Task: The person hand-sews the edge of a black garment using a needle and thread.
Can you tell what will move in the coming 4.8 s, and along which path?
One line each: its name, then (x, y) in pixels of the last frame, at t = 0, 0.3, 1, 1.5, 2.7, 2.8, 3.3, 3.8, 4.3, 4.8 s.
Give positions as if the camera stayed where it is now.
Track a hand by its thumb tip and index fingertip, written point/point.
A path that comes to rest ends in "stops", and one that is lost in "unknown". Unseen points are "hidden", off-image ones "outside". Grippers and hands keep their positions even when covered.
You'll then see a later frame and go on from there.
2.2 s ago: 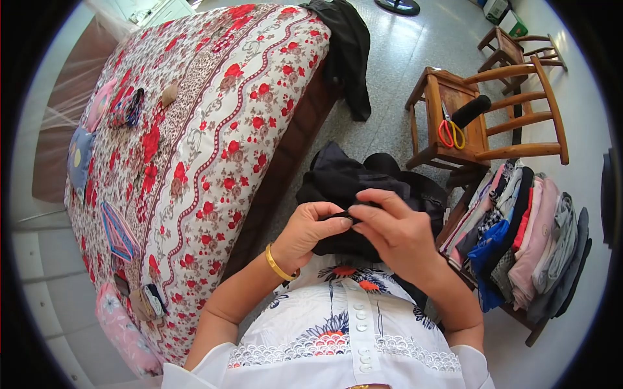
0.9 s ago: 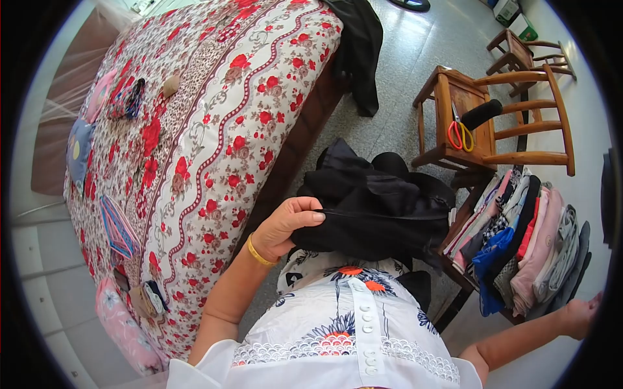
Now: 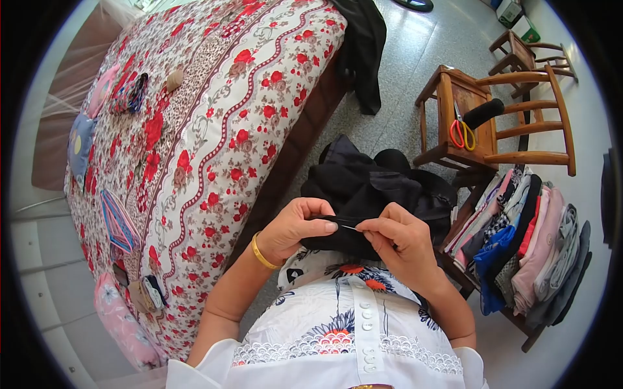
sewing needle with black thread: (349, 228) (350, 228) (352, 229) (359, 216) hidden hidden hidden hidden hidden hidden
left hand: (334, 227)/(331, 223) (336, 228)/(333, 224) (343, 230)/(339, 227) (342, 231)/(348, 218) (343, 222)/(342, 235) (337, 219)/(338, 229) (313, 220)/(320, 220) (333, 236)/(337, 236) (353, 252)/(345, 252) (354, 247)/(358, 245)
right hand: (371, 232)/(368, 227) (370, 235)/(368, 228) (373, 237)/(371, 230) (379, 228)/(383, 214) (518, 181)/(512, 175) (541, 187)/(539, 184) (593, 225)/(594, 222) (424, 190)/(420, 191) (378, 245)/(378, 247) (383, 242)/(383, 244)

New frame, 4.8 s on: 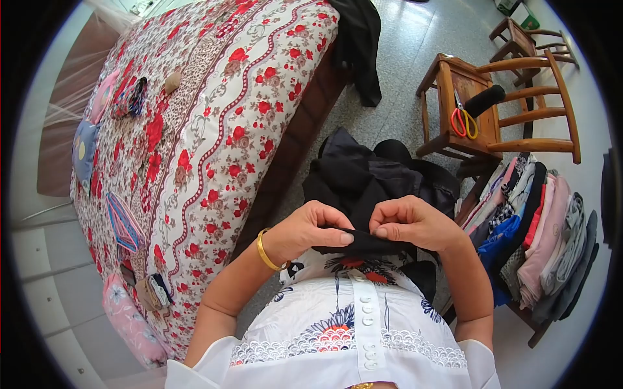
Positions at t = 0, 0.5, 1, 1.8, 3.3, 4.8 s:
left hand: (348, 239)/(352, 237) (347, 243)/(350, 237) (348, 242)/(352, 236) (353, 228)/(357, 222) (329, 213)/(330, 210) (350, 231)/(350, 233)
right hand: (377, 233)/(377, 236) (375, 233)/(375, 236) (372, 234)/(372, 237) (374, 218)/(374, 213) unknown

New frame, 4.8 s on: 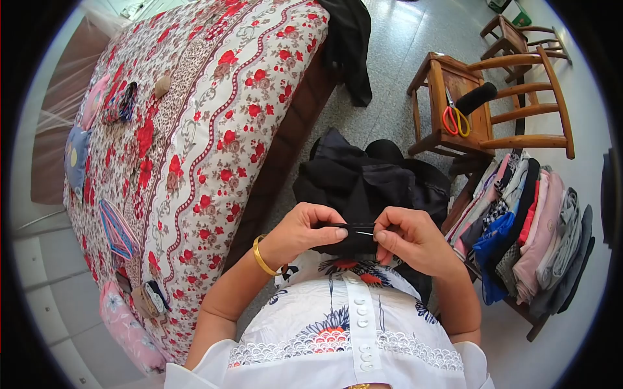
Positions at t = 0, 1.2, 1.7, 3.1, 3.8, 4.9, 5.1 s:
sewing needle with black thread: (364, 233) (365, 224) (362, 223) (464, 165) hidden (378, 207) (373, 228)
left hand: (344, 234)/(344, 236) (354, 233)/(350, 229) (352, 223)/(352, 216) (355, 233)/(354, 237) (302, 205)/(310, 207) (335, 226)/(335, 220) (338, 231)/(342, 226)
right hand: (380, 235)/(382, 241) (376, 230)/(380, 230) (368, 247)/(372, 228) (471, 170)/(465, 173) (589, 242)/(584, 239) (382, 218)/(385, 218) (378, 232)/(382, 231)

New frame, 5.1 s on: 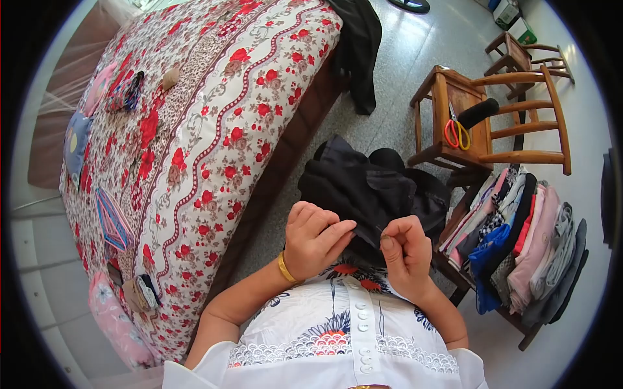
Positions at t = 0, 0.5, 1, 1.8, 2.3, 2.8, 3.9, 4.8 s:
black garment: (368, 194) (369, 198) (371, 195) (377, 199) (376, 208) (389, 209) (395, 206) (381, 204)
sewing needle with black thread: (380, 230) (401, 200) (395, 204) (384, 196) (380, 210) (387, 211) (395, 221) hidden
left hand: (343, 233)/(349, 227) (349, 240)/(344, 235) (360, 236)/(361, 230) (363, 238)/(370, 235) (365, 251)/(371, 247) (378, 249)/(382, 244) (378, 234)/(381, 235) (335, 212)/(339, 214)
right hand: (384, 234)/(387, 233) (402, 215)/(402, 216) (399, 217)/(399, 218) (391, 208)/(388, 211) (388, 222)/(386, 225) (394, 223)/(391, 225) (409, 223)/(404, 228) unknown

